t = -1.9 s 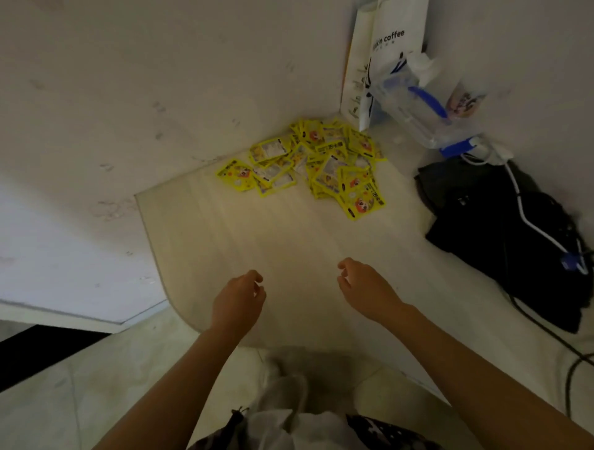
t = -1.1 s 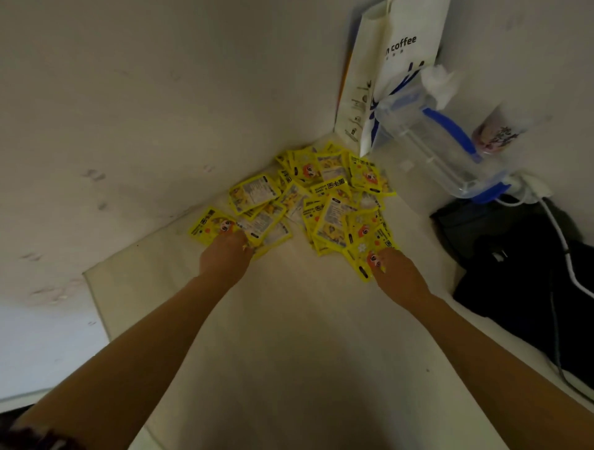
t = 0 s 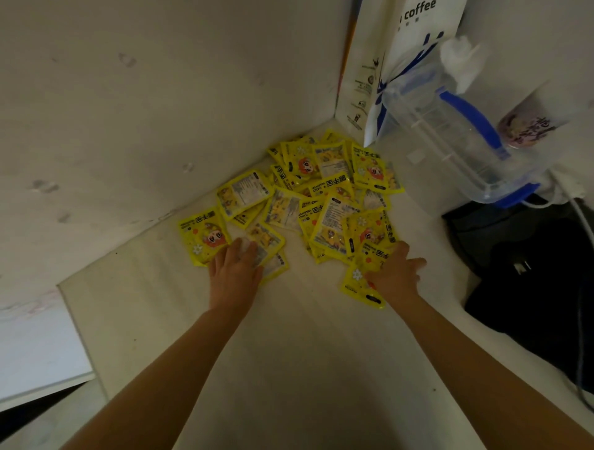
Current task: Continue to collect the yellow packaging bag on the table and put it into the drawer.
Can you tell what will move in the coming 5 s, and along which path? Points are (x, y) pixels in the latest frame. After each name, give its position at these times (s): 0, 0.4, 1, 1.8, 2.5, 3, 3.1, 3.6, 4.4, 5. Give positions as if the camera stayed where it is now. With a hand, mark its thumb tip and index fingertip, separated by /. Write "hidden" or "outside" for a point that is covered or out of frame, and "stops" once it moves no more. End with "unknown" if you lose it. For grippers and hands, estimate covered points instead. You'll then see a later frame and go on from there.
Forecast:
bunch of yellow packets: (261, 247) (258, 262) (261, 266) (257, 272) (206, 248) (198, 241) (202, 239) (211, 248) (268, 332) outside
bunch of yellow packets: (369, 276) (375, 279) (369, 238) (368, 245) (350, 233) (338, 216) (338, 214) (356, 216) (378, 332) outside
left hand: (260, 270)/(251, 247) (257, 281)/(238, 242) (253, 273)/(243, 258) (247, 280)/(247, 278) (209, 250)/(191, 242) (202, 236)/(189, 235) (206, 234)/(191, 234) (215, 245)/(203, 243) (265, 331)/(259, 319) outside
right hand: (365, 279)/(395, 250) (377, 282)/(395, 258) (368, 229)/(369, 217) (375, 239)/(362, 222) (350, 232)/(356, 228) (334, 216)/(338, 215) (335, 217)/(343, 214) (352, 215)/(363, 208) (382, 334)/(389, 327) outside

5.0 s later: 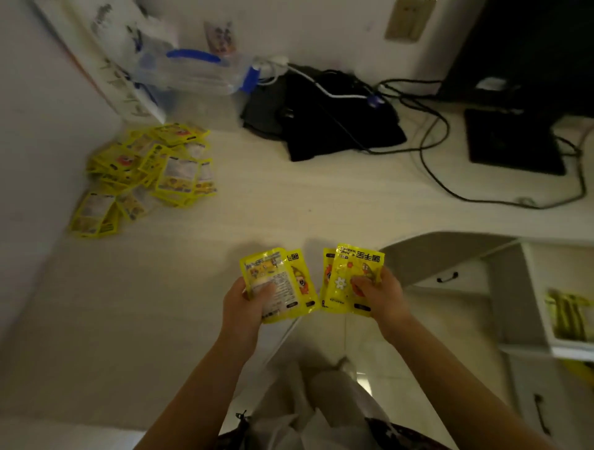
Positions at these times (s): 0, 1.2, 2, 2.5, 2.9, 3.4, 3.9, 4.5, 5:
bunch of yellow packets: (277, 284) (576, 380) outside (590, 287) (562, 280) stops
bunch of yellow packets: (353, 279) outside outside outside outside outside stops
left hand: (273, 288)/(269, 278) (592, 387)/(580, 374) outside outside (577, 276)/(560, 274) (565, 286)/(544, 282) outside/(587, 297) outside/(575, 340) (451, 414)/(433, 401)
right hand: (355, 280)/(355, 270) outside outside outside outside outside outside outside (497, 350)/(475, 334)

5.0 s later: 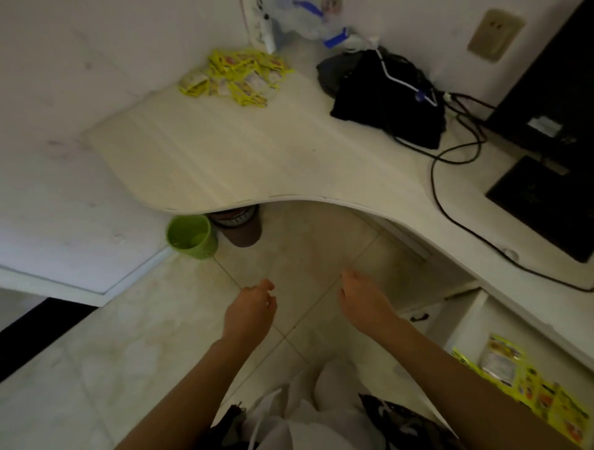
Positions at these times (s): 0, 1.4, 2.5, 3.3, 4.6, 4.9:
bunch of yellow packets: (195, 84) (195, 84) (197, 81) (188, 86) (192, 101) (189, 103)
bunch of yellow packets: (251, 89) (251, 89) (249, 88) (250, 78) (266, 96) (271, 94)
left hand: (273, 292)/(272, 282) (178, 106)/(180, 108) (202, 80)/(193, 69) (185, 77)/(180, 80) (192, 93)/(181, 86) (192, 93)/(179, 87)
right hand: (343, 285)/(342, 274) (247, 104)/(251, 104) (254, 98)/(245, 80) (250, 74)/(254, 70) (262, 93)/(264, 86) (261, 87)/(274, 94)

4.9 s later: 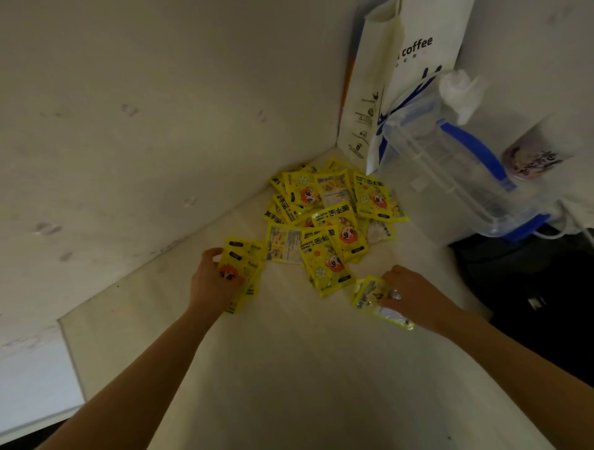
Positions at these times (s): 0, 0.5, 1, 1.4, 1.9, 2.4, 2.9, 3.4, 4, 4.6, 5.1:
bunch of yellow packets: (239, 272) (273, 251) (299, 245) (293, 252) (255, 277) (271, 347) outside outside outside outside outside
bunch of yellow packets: (382, 301) (380, 250) (358, 235) (358, 239) (379, 252) (402, 322) outside outside outside hidden hidden
left hand: (247, 276)/(226, 255) (279, 252)/(264, 246) (301, 253)/(289, 225) (300, 259)/(282, 253) (265, 274)/(258, 269) (277, 333)/(271, 319) (301, 445)/(301, 427) outside outside outside outside
right hand: (372, 300)/(383, 289) (375, 243)/(382, 244) (353, 224)/(358, 220) (352, 228)/(359, 226) (379, 240)/(388, 236) (404, 313)/(409, 304) outside outside outside unknown

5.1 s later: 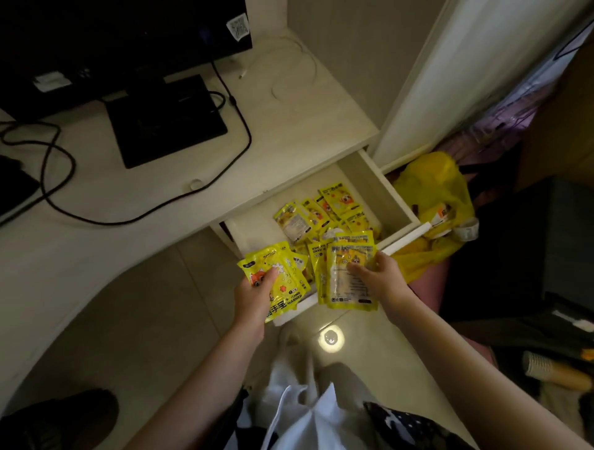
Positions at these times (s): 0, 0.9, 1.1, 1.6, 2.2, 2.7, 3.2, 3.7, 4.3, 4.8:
bunch of yellow packets: (276, 279) (275, 234) (272, 238) (275, 235) (276, 241) (276, 241) (276, 241) hidden hidden hidden
bunch of yellow packets: (345, 271) (315, 217) (312, 222) (313, 223) (314, 224) (314, 224) (314, 224) hidden hidden hidden
left hand: (277, 268)/(274, 270) (274, 225)/(268, 235) (271, 231)/(268, 238) (272, 244)/(274, 241) (274, 255)/(269, 250) (204, 373)/(202, 361) outside outside outside outside
right hand: (350, 261)/(358, 256) (314, 210)/(319, 202) (307, 216)/(313, 210) (326, 216)/(324, 214) (323, 211)/(316, 207) (239, 322)/(233, 316) outside outside outside outside

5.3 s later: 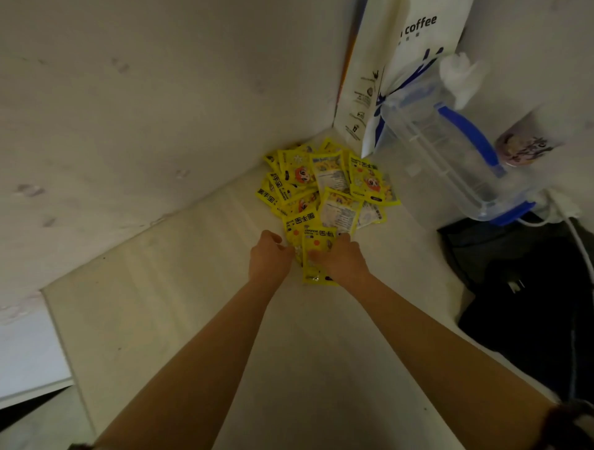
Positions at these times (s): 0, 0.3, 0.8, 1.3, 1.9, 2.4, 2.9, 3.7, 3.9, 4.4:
bunch of yellow packets: (298, 233) (307, 231) (302, 240) (316, 216) (334, 223) (320, 227) (309, 217) (295, 173) (300, 172) (291, 169)
bunch of yellow packets: (320, 254) (319, 258) (335, 262) (375, 200) (363, 193) (368, 200) (379, 221) (347, 178) (343, 178) (344, 169)
left hand: (289, 246)/(279, 240) (303, 232)/(284, 231) (304, 242)/(296, 242) (318, 214)/(313, 215) (333, 218)/(326, 222) (317, 222)/(313, 220) (310, 209)/(290, 195) (293, 166)/(291, 161) (302, 163)/(296, 161) (290, 165)/(286, 162)
right hand: (305, 251)/(338, 238) (305, 257)/(340, 238) (323, 267)/(341, 249) (366, 191)/(372, 192) (354, 184)/(369, 184) (358, 196)/(371, 190) (370, 219)/(389, 203) (339, 176)/(354, 180) (333, 174)/(351, 170) (341, 166)/(346, 169)

